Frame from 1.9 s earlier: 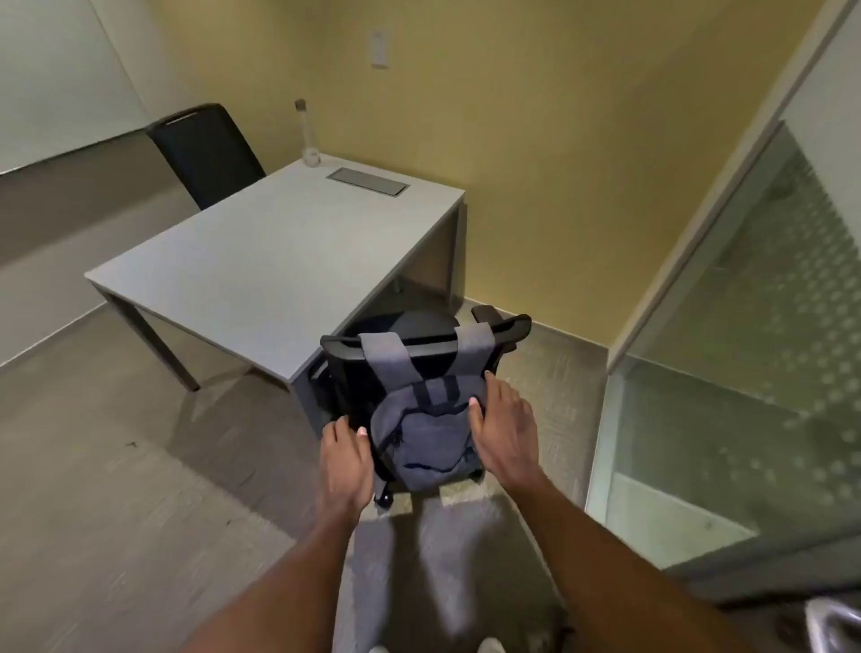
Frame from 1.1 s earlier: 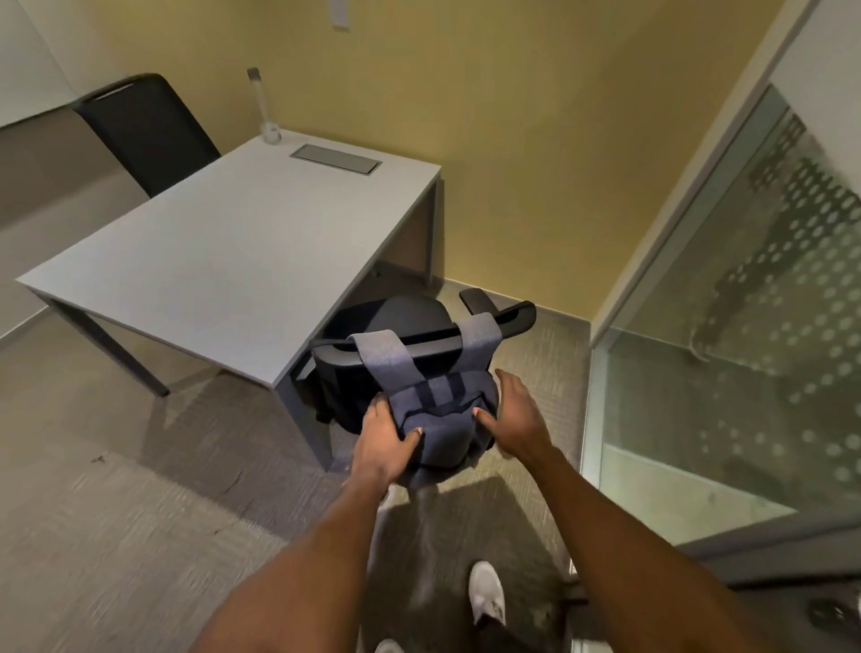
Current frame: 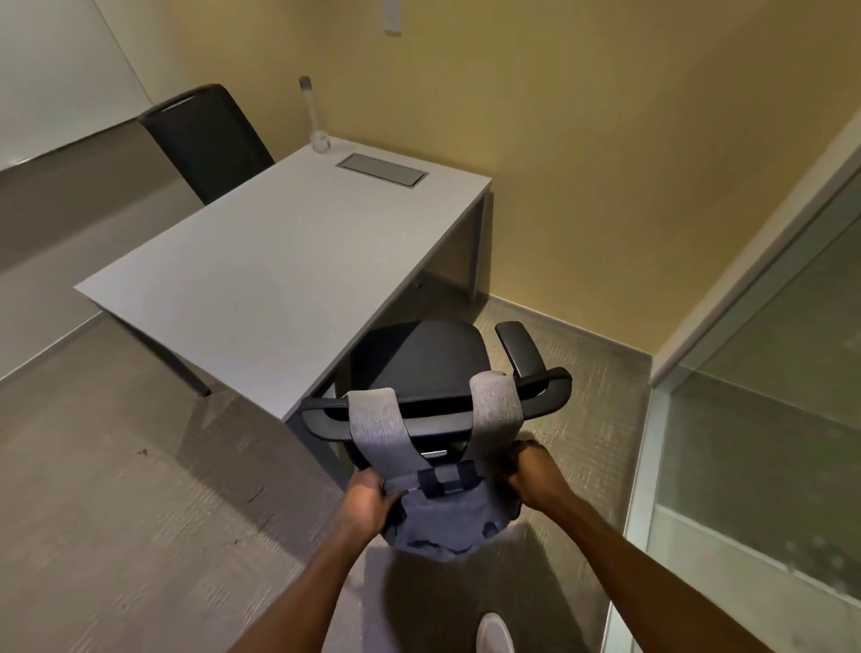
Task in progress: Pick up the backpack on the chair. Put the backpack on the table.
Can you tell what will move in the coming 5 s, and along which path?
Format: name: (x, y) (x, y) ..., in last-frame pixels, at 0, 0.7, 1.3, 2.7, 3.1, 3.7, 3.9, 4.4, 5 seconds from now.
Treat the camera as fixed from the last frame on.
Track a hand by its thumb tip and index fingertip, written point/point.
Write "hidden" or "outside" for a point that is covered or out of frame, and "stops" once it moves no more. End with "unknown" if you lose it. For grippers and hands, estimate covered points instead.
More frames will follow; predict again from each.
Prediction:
gray backpack: (448, 505) (463, 531) (469, 498) (401, 559) (354, 577) outside outside (519, 633) (686, 442)
left hand: (399, 487)/(395, 494) (423, 480)/(410, 496) (425, 461)/(415, 474) (377, 498)/(375, 514) (330, 505)/(326, 521) (295, 585)/(301, 588) (345, 599)/(346, 597) (513, 563)/(503, 580) (669, 381)/(678, 395)
right hand: (505, 475)/(509, 471) (522, 459)/(512, 441) (544, 365)/(526, 359) (394, 398)/(391, 386) (297, 412)/(285, 411) (317, 523)/(311, 524) (468, 565)/(455, 547) (623, 590)/(614, 543) (780, 389)/(776, 361)

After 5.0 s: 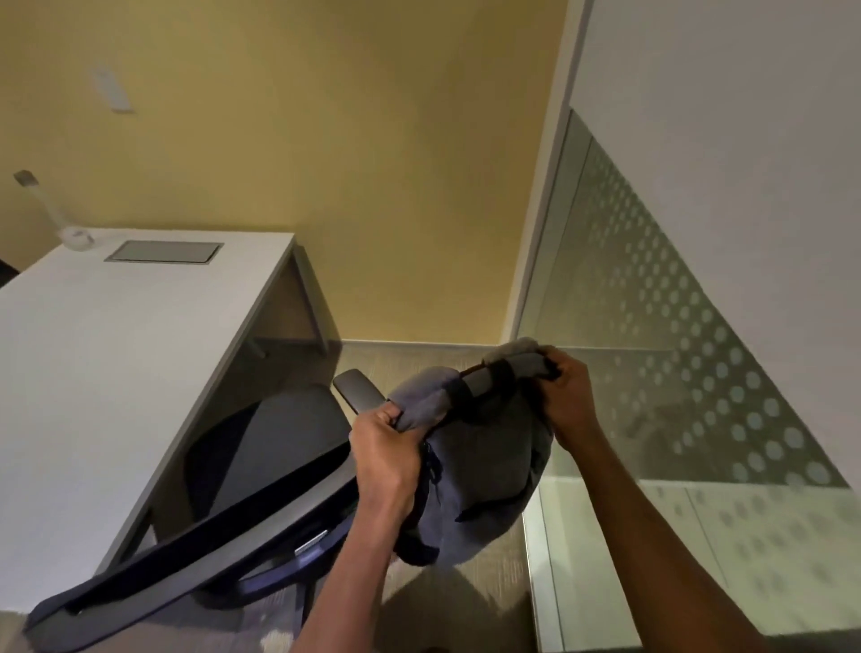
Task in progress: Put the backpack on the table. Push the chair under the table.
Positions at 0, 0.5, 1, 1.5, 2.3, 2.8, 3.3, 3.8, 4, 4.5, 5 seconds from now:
gray backpack: (474, 458) (448, 344) (360, 261) (288, 219) (228, 213) (227, 206) (235, 201) (237, 185) stops
left hand: (431, 414)/(436, 429) (401, 259)/(398, 256) (280, 185)/(288, 193) (218, 142)/(220, 142) (174, 130)/(168, 124) (249, 204)/(233, 204) (264, 200)/(240, 195) (265, 199)/(248, 192) (281, 207)/(263, 200) (316, 268)/(299, 257) (258, 336)/(244, 318)
right hand: (530, 377)/(520, 355) (486, 243)/(476, 228) (378, 167)/(367, 157) (302, 136)/(297, 129) (246, 142)/(245, 135) (241, 129)/(248, 127) (269, 142)/(258, 130) (295, 145)/(280, 129) (312, 163)/(305, 146) (351, 240)/(353, 229) (293, 290)/(296, 271)

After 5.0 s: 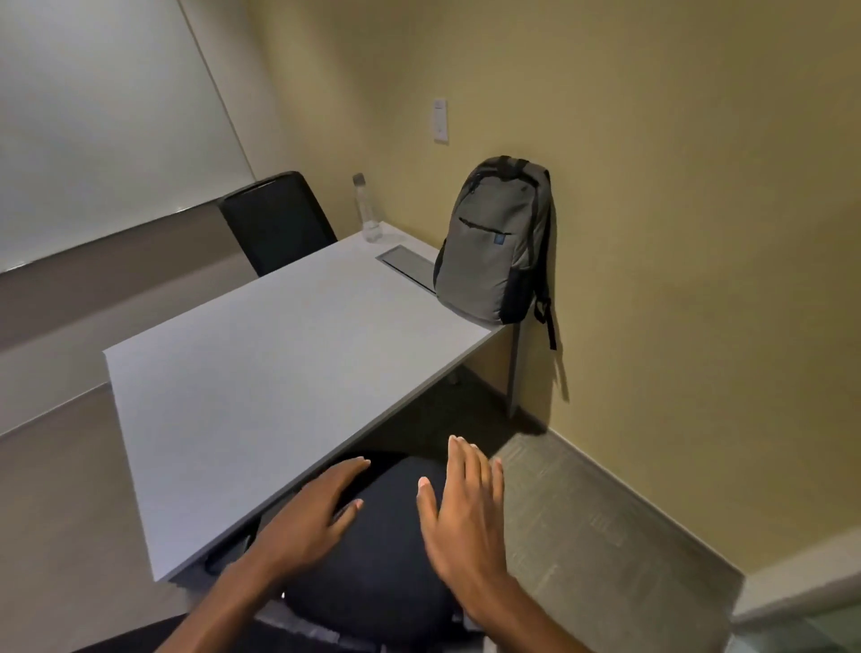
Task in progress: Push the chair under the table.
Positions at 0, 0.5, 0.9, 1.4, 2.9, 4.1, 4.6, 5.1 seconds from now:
black office chair: (374, 579) (374, 579) outside outside (392, 502) (398, 419) (398, 412) (369, 439)
left hand: (361, 500)/(367, 457) outside/(172, 613) outside outside (365, 511)/(357, 536) (363, 391)/(357, 416) (368, 384)/(358, 403) (336, 421)/(313, 403)
right hand: (424, 475)/(452, 435) outside/(206, 635) outside outside (424, 470)/(435, 478) (403, 359)/(418, 368) (407, 358)/(412, 356) (371, 393)/(371, 368)

